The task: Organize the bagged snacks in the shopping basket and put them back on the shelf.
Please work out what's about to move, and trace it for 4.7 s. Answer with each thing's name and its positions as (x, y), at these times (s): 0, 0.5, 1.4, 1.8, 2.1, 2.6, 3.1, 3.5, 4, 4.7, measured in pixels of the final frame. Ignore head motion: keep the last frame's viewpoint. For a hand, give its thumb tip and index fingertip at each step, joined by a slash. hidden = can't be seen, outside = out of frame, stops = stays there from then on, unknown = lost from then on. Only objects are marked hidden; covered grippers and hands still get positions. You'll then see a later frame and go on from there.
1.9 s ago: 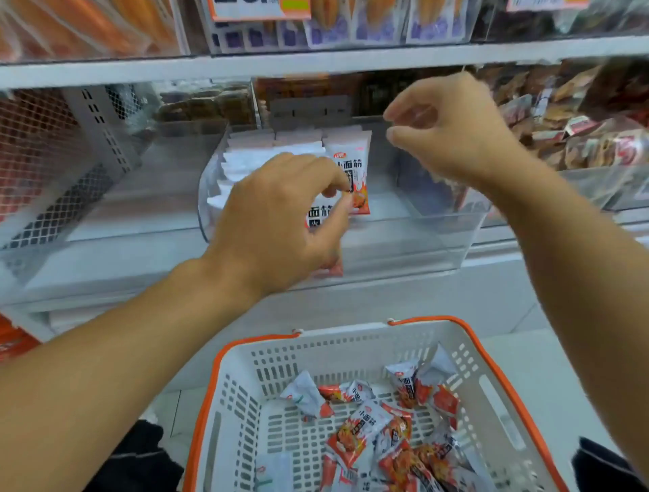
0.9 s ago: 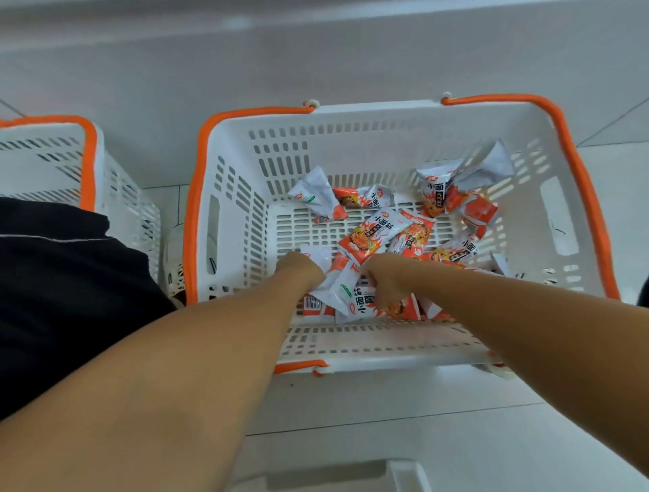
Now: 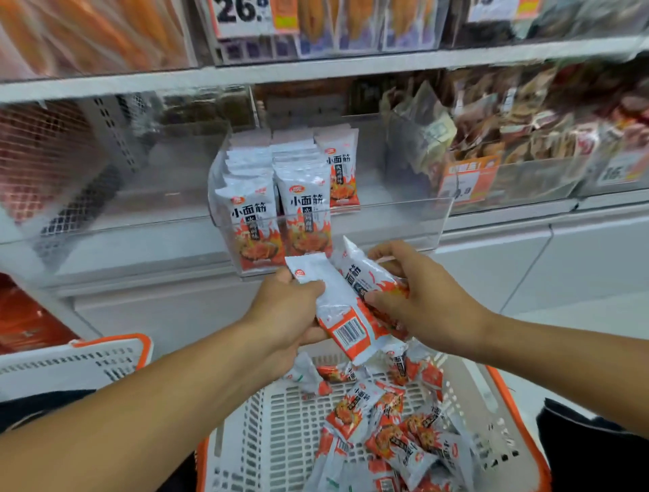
white and orange snack packet: (335, 307) (352, 264) hidden hidden hidden hidden hidden hidden hidden hidden
white and orange snack packet: (371, 284) (380, 267) (377, 261) (380, 249) (405, 138) (342, 182) stops
white and orange snack packet: (329, 462) (329, 462) (329, 462) (329, 462) (329, 462) (329, 462) (329, 462) (329, 462) (331, 463) (347, 363)
white and orange snack packet: (401, 453) (401, 453) (401, 453) (401, 453) (401, 453) (401, 453) (401, 453) (401, 453) (380, 439) (356, 329)
left hand: (324, 282)/(331, 269) (351, 253)/(364, 232) (388, 269)/(376, 249) (385, 271)/(377, 235) (354, 194)/(335, 148) (311, 194)/(300, 148) (311, 197)/(303, 150) (320, 344)/(318, 332) (342, 479)/(316, 475) (361, 356)/(356, 348)
right hand: (367, 293)/(365, 265) (352, 277)/(358, 243) (386, 224)/(372, 223) (381, 256)/(364, 231) (399, 136)/(386, 119) (336, 183)/(341, 169) (342, 190)/(354, 160) (336, 236)/(355, 256) (397, 470)/(401, 451) (362, 339)/(347, 327)

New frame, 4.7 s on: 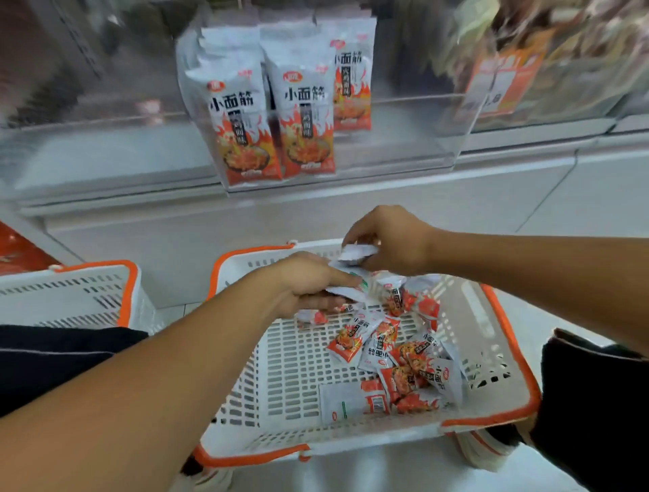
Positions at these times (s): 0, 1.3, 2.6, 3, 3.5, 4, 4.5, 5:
white and orange snack packet: (348, 288) (404, 99) hidden hidden hidden hidden hidden hidden
white and orange snack packet: (358, 255) (398, 153) (354, 84) (353, 93) stops
white and orange snack packet: (311, 317) (311, 317) (311, 317) (311, 317) (311, 317) (309, 319) (303, 333) (349, 272)
white and orange snack packet: (354, 336) (354, 336) (354, 336) (354, 336) (354, 336) (350, 340) (338, 342) (378, 267)
left hand: (363, 282)/(356, 276) (419, 221)/(393, 194) (321, 105)/(316, 34) (322, 108)/(314, 40) (292, 314)/(278, 296) (300, 315)/(287, 292) (294, 330)/(290, 322) (335, 262)/(348, 261)
right hand: (364, 266)/(348, 255) (423, 142)/(395, 127) (356, 94)/(352, 54) (354, 91)/(357, 33) (374, 343)/(376, 312) (373, 357)/(352, 326) (368, 339)/(359, 335) (369, 252)/(366, 257)

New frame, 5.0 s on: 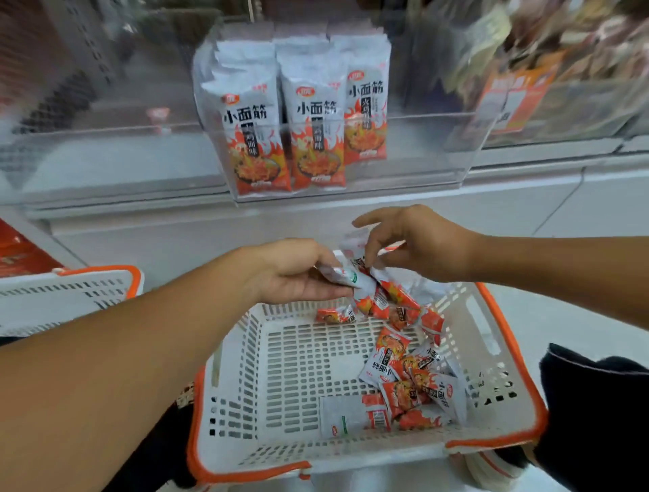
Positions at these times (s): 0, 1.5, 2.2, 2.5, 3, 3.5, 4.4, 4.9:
white and orange snack packet: (355, 284) (342, 255) hidden hidden hidden hidden hidden hidden
white and orange snack packet: (385, 281) (387, 237) (398, 199) outside (373, 123) (382, 127) stops
white and orange snack packet: (354, 414) (354, 414) (354, 414) hidden hidden hidden (354, 413) (336, 373)
white and orange snack packet: (439, 389) (439, 389) (439, 389) hidden hidden hidden (403, 380) (381, 344)
left hand: (342, 274)/(354, 274) (389, 205)/(388, 206) (406, 139)/(393, 115) (352, 94)/(331, 44) (354, 122)/(323, 76) (346, 78)/(336, 66) (357, 425)/(331, 392) (349, 377)/(333, 377)
right hand: (376, 265)/(373, 271) (399, 269)/(381, 274) (391, 233)/(373, 225) (438, 35)/(421, 22) (366, 124)/(383, 104) (402, 38)/(440, 64) (415, 407)/(403, 367) (387, 360)/(395, 346)

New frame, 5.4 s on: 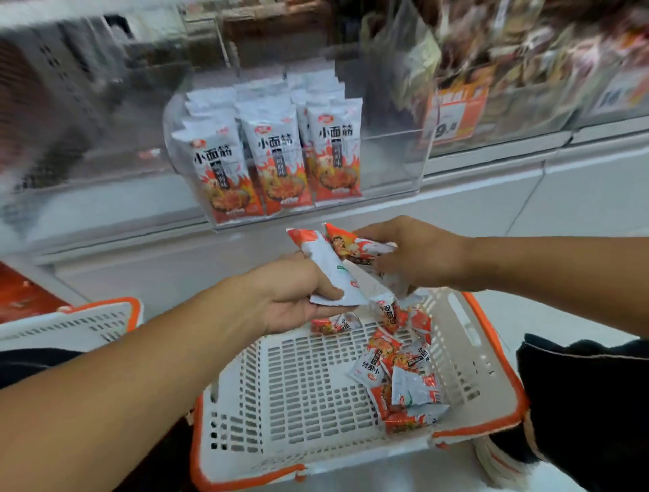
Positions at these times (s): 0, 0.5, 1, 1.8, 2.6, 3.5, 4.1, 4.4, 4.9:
white and orange snack packet: (327, 267) (295, 246) (335, 233) (356, 268) (339, 226) hidden hidden hidden hidden
white and orange snack packet: (359, 246) (319, 224) (341, 208) (380, 198) (368, 210) (360, 84) (353, 87) stops
white and orange snack packet: (416, 387) (416, 387) (416, 387) (416, 387) (416, 387) (416, 387) (416, 387) (416, 387) (397, 398)
left hand: (338, 297)/(351, 262) (302, 180)/(328, 205) (288, 205)/(340, 231) (381, 305)/(350, 300) (380, 283)/(363, 255) (327, 119)/(318, 98) (327, 112)/(320, 90) (354, 191)/(342, 191) (365, 407)/(345, 382)
right hand: (377, 259)/(348, 257) (327, 262)/(303, 217) (337, 245)/(325, 205) (339, 236)/(354, 236) (373, 238)/(367, 214) (362, 97)/(361, 57) (373, 60)/(370, 48) (423, 175)/(429, 171) (395, 431)/(391, 383)

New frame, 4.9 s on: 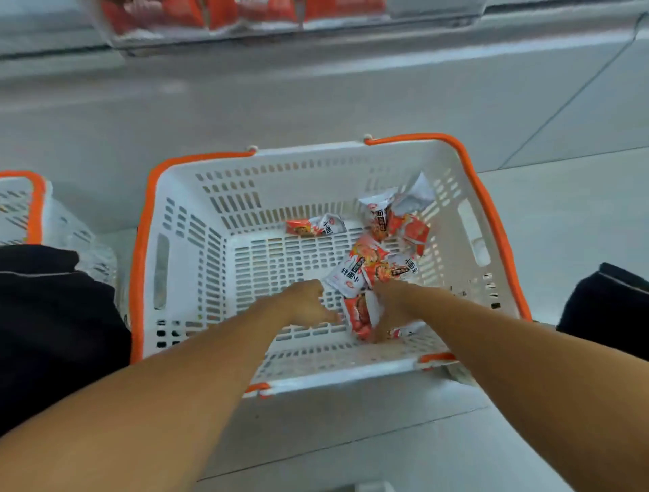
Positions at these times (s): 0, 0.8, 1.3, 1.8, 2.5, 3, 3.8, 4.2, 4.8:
white and orange snack packet: (377, 307) (386, 280) (388, 201) (399, 15) (416, 12) (428, 10) outside outside outside
white and orange snack packet: (358, 314) (347, 301) (347, 213) outside hidden hidden hidden hidden hidden
left hand: (342, 316)/(322, 287) (323, 302)/(319, 302) (349, 240)/(347, 213) (298, 25)/outside (400, 132)/outside (416, 96)/(421, 27) outside outside (316, 262)/(305, 231)
right hand: (372, 340)/(371, 291) (383, 279)/(392, 275) (374, 188)/(368, 187) outside unknown

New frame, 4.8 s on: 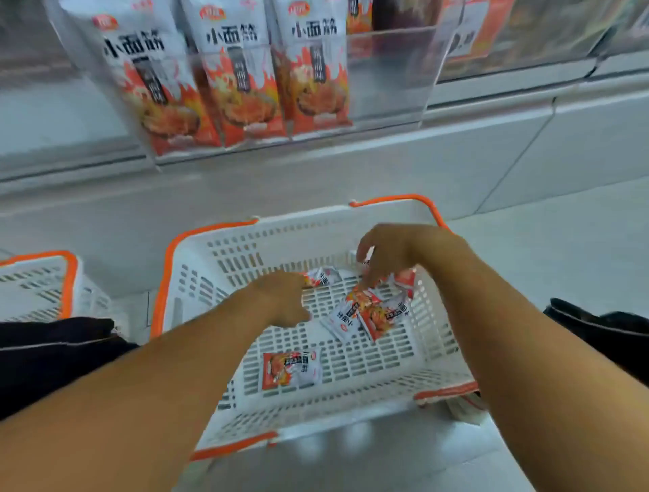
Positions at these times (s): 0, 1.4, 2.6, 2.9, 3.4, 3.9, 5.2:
white and orange snack packet: (291, 369) (299, 230) (286, 187) (286, 169) (299, 155) (328, 120) hidden
white and orange snack packet: (385, 314) (378, 212) (343, 164) (317, 177) (337, 180) (355, 150) outside
left hand: (314, 311)/(303, 284) (324, 224)/(341, 235) (329, 252)/(341, 217) (351, 231)/(349, 216) (354, 235)/(342, 235) (359, 223)/(351, 201) (291, 27)/outside
right hand: (358, 291)/(368, 270) (422, 252)/(387, 230) (361, 156)/(355, 138) (318, 159)/(336, 130) (354, 160)/(339, 154) (378, 168)/(352, 160) outside

